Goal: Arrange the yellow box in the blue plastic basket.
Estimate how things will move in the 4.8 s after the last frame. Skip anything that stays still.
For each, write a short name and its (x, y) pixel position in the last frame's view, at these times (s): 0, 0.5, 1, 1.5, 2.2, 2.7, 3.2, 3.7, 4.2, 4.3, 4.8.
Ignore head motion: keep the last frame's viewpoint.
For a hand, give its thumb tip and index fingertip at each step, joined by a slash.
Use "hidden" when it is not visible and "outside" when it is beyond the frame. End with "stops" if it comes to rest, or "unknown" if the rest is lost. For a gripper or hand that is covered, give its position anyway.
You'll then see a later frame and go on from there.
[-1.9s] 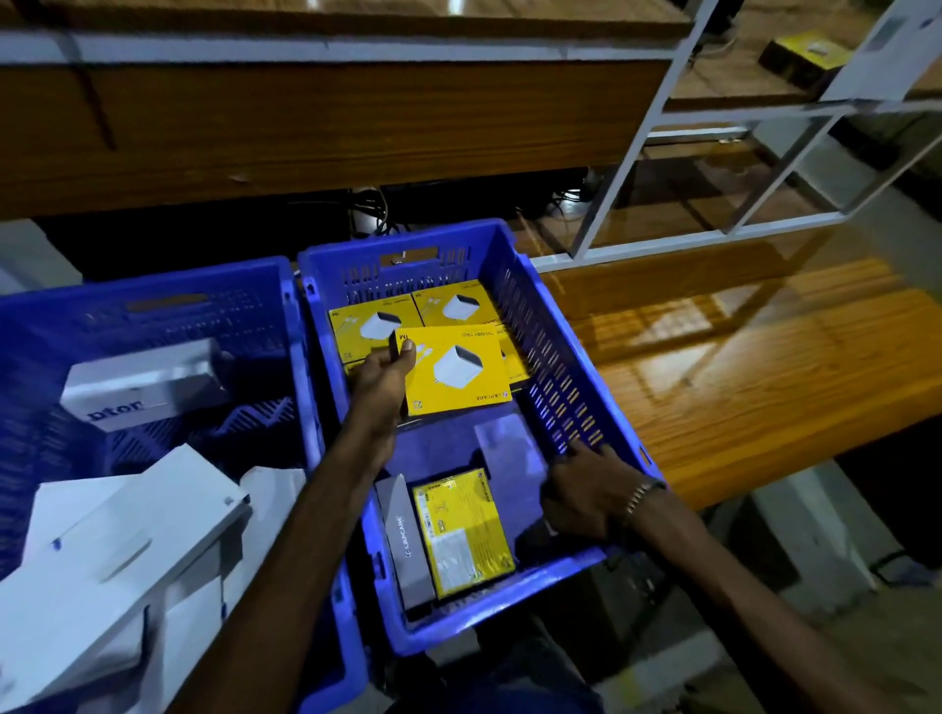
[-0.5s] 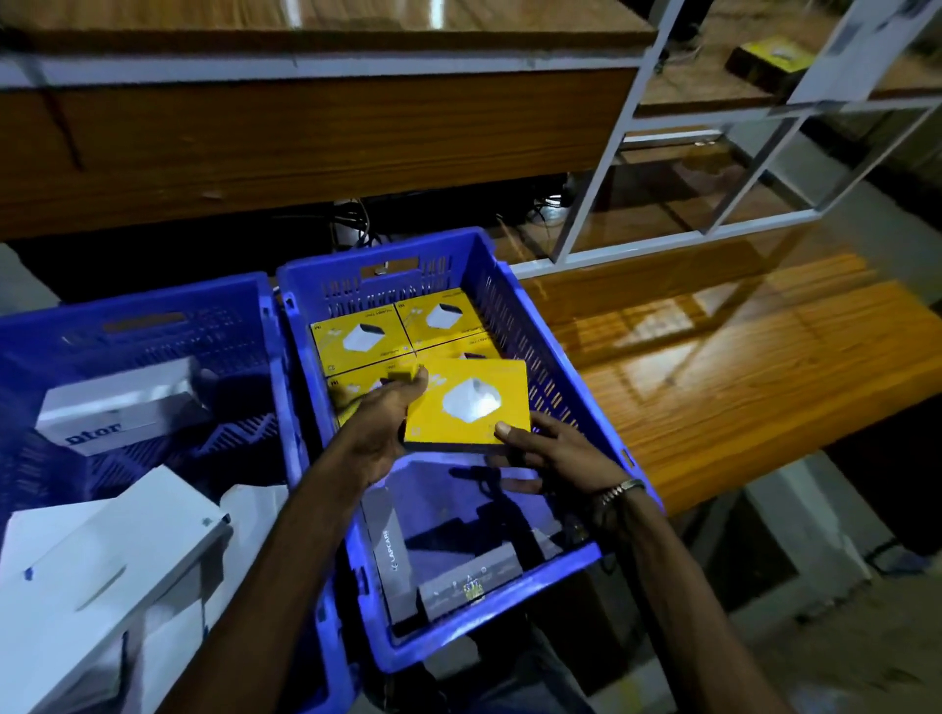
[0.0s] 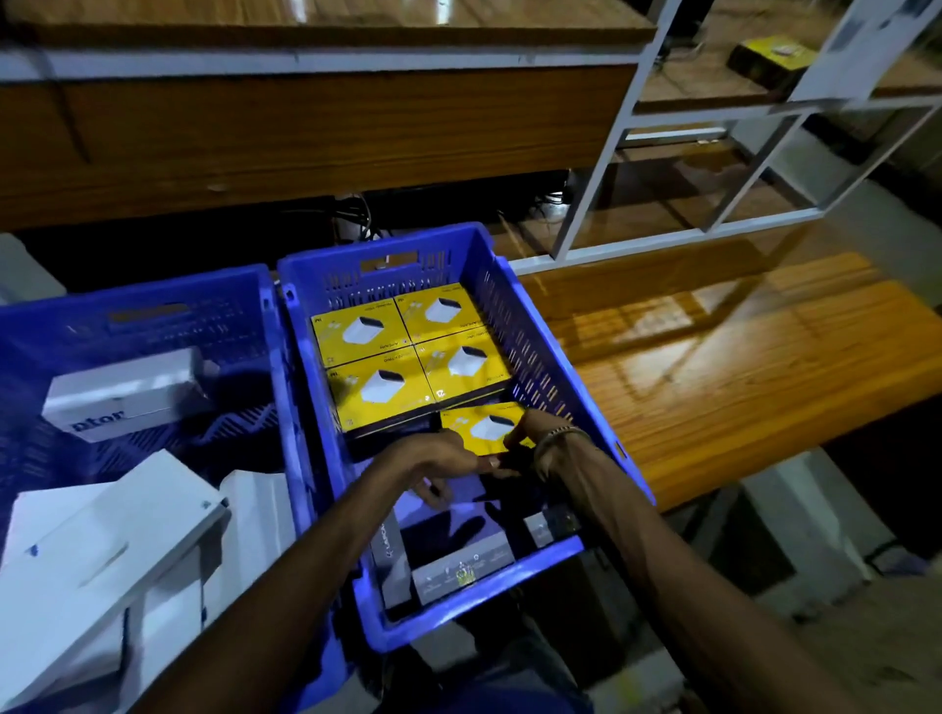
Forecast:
yellow product box: (545, 527) (545, 527) (545, 527) (554, 487) (490, 411) (481, 419) (481, 433) (486, 419) (485, 416) stops
yellow product box: (462, 568) (462, 568) (462, 568) (462, 568) (462, 568) (462, 568) (462, 568) (462, 568) (462, 568) (462, 568) (445, 555)
left hand: (501, 459)/(463, 461) (474, 469)/(459, 467) (486, 464)/(459, 445) (558, 516)/(550, 475) (440, 399)/(445, 387) (450, 422)/(437, 373) (450, 429)/(457, 431) (472, 415)/(472, 420) (471, 403)/(477, 412) (472, 398)/(487, 409) (436, 423)/(444, 409)

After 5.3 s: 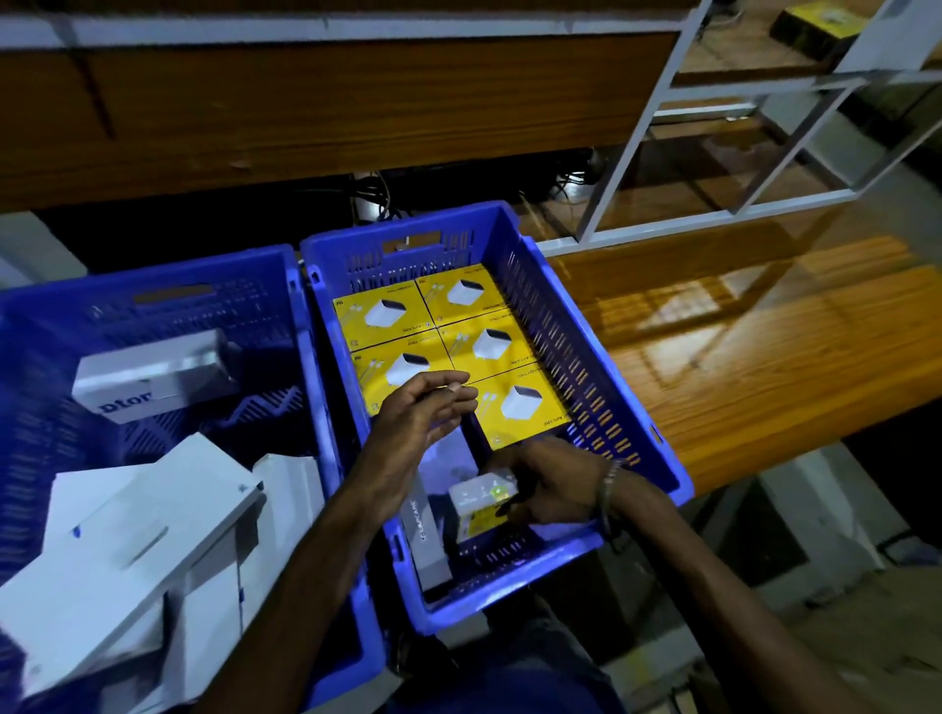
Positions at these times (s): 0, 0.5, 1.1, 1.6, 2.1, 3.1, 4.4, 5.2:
yellow product box: (486, 504) (518, 406) (440, 352) (436, 353) (421, 333) (425, 340) (414, 332) (415, 334)
yellow product box: (422, 534) (422, 534) (430, 534) (494, 460) (501, 457) (484, 419) (437, 458) (448, 481)
left hand: (454, 395)/(464, 386) (489, 395)/(470, 375) (410, 357)/(396, 337) (408, 349)/(391, 332) (379, 347)/(377, 337) (376, 349)/(381, 335) (369, 337)/(364, 332) (370, 336)/(371, 330)
right hand: (508, 518)/(487, 487) (560, 405)/(549, 390) (406, 519)/(404, 445) (530, 473)/(497, 433) (544, 465)/(536, 429) (504, 445)/(505, 439) (415, 454)/(421, 471) (467, 488)/(449, 477)

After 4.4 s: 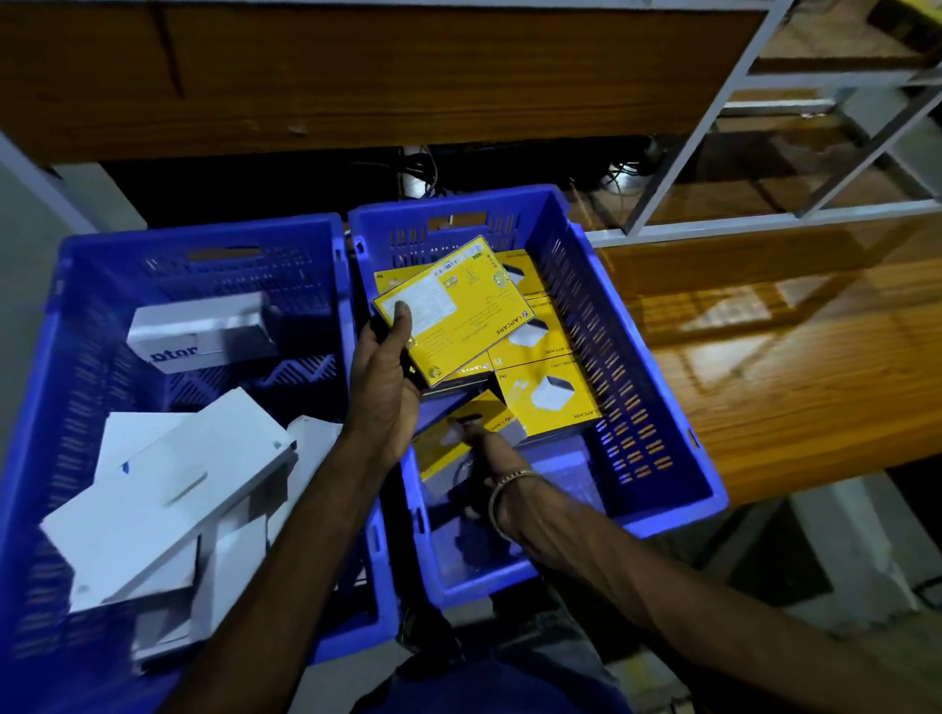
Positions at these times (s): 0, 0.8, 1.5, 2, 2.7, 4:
yellow product box: (453, 309) (455, 313) (462, 323) (465, 322) (548, 377) (473, 416)
yellow product box: (465, 437) (474, 461) (458, 426) (467, 424) (467, 424) hidden
left hand: (409, 310)/(403, 306) (409, 309)/(410, 304) (419, 317)/(417, 307) (422, 320)/(428, 313) (498, 399)/(523, 368) (506, 463)/(483, 353)
right hand: (442, 432)/(446, 449) (491, 471)/(473, 459) (467, 437)/(464, 456) (498, 409)/(490, 409) (598, 359)/(563, 355) (505, 429)/(530, 413)

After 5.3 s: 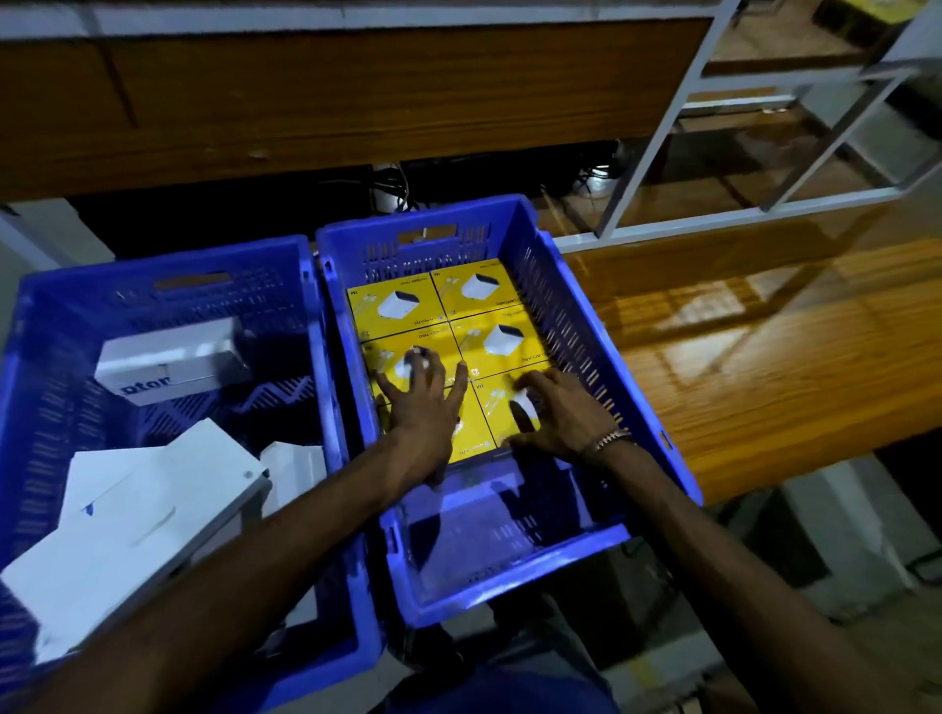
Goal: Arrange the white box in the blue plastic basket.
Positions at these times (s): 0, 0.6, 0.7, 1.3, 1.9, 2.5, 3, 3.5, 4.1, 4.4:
long white carton: (135, 530) (135, 530) (135, 530) (144, 528) outside (26, 408) (107, 420) (61, 333) (68, 365) (153, 330)
left hand: (437, 480)/(452, 360) (477, 463)/(449, 387) (492, 449)/(468, 389) (214, 581)/(128, 475) outside/(56, 431) (88, 381)/(120, 364) (162, 387)/(186, 376) (162, 395)/(176, 374) (128, 310)/(136, 319) (220, 371)/(217, 384)
right hand: (510, 446)/(520, 390) (526, 451)/(508, 383) (502, 440)/(504, 385) (249, 526)/(252, 502) (3, 552)/(49, 493) (169, 432)/(173, 385) (225, 417)/(239, 410) (184, 363)/(276, 339) (206, 384)/(226, 373) (253, 367)/(273, 361)

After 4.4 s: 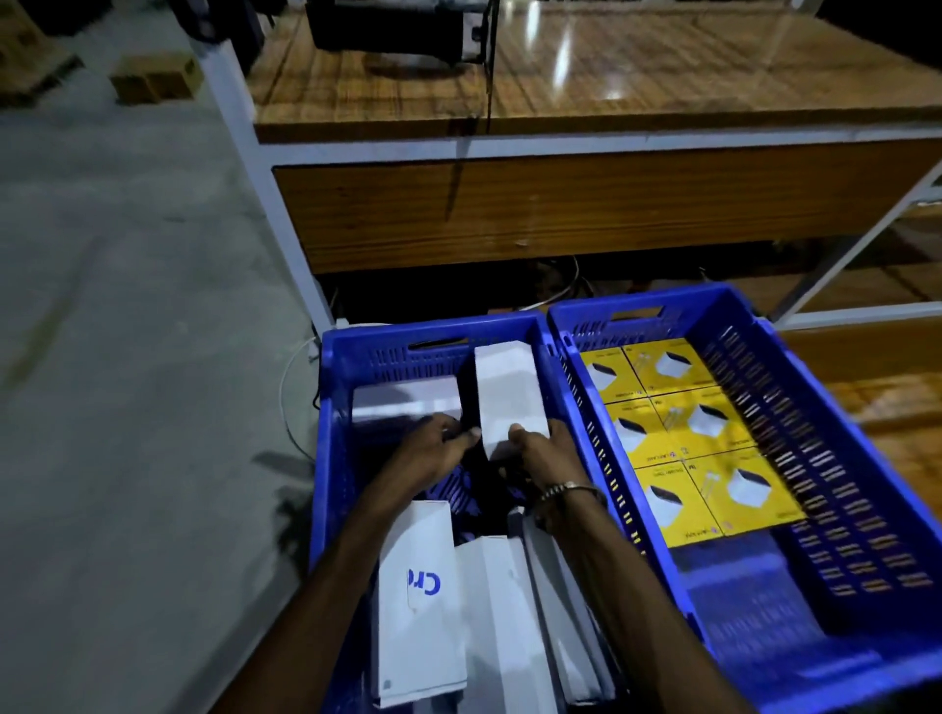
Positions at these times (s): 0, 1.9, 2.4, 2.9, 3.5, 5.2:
long white carton: (509, 397) (347, 473) (177, 489) (177, 489) (177, 489) hidden
long white carton with blue lettering: (418, 599) (418, 599) (396, 640) (463, 535) (413, 491) (377, 464)
left hand: (477, 429)/(467, 440) (406, 442)/(409, 440) (422, 448)/(433, 439) (421, 543)/(435, 489) (396, 543)/(424, 519) (412, 471)/(413, 474)
right hand: (513, 428)/(521, 424) (446, 435)/(447, 448) (363, 600)/(398, 512) (508, 504)/(520, 478) (479, 487)/(493, 462) (448, 457)/(468, 435)

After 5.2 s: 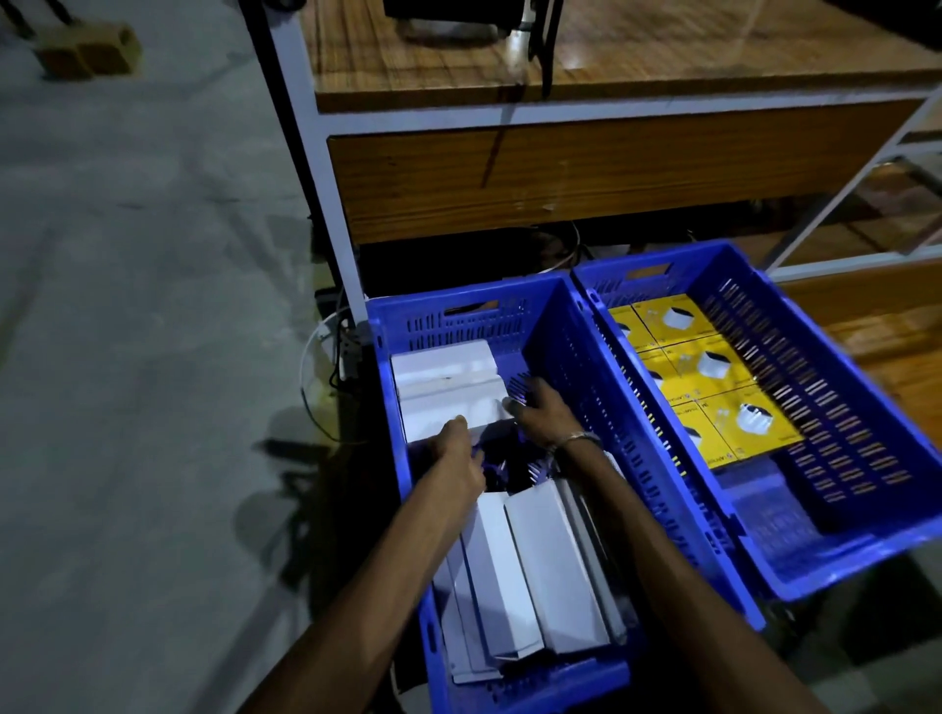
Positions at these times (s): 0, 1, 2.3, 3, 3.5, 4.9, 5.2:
long white carton with blue lettering: (556, 567) (570, 558) (555, 417) (539, 432) (561, 391) (571, 381) (571, 381)
long white carton: (500, 577) (500, 577) (500, 577) (500, 577) (500, 577) (548, 521) (557, 436)
left hand: (468, 423)/(471, 424) (541, 551)/(560, 484) (502, 427)/(483, 370) (487, 426)/(483, 394) (507, 434)/(499, 419) (539, 448)/(523, 438) (544, 437)/(534, 374)
right hand: (498, 409)/(509, 390) (592, 445)/(586, 431) (583, 428)/(593, 388) (585, 436)/(569, 393) (567, 389)/(574, 378) (596, 464)/(586, 449) (628, 436)/(611, 460)

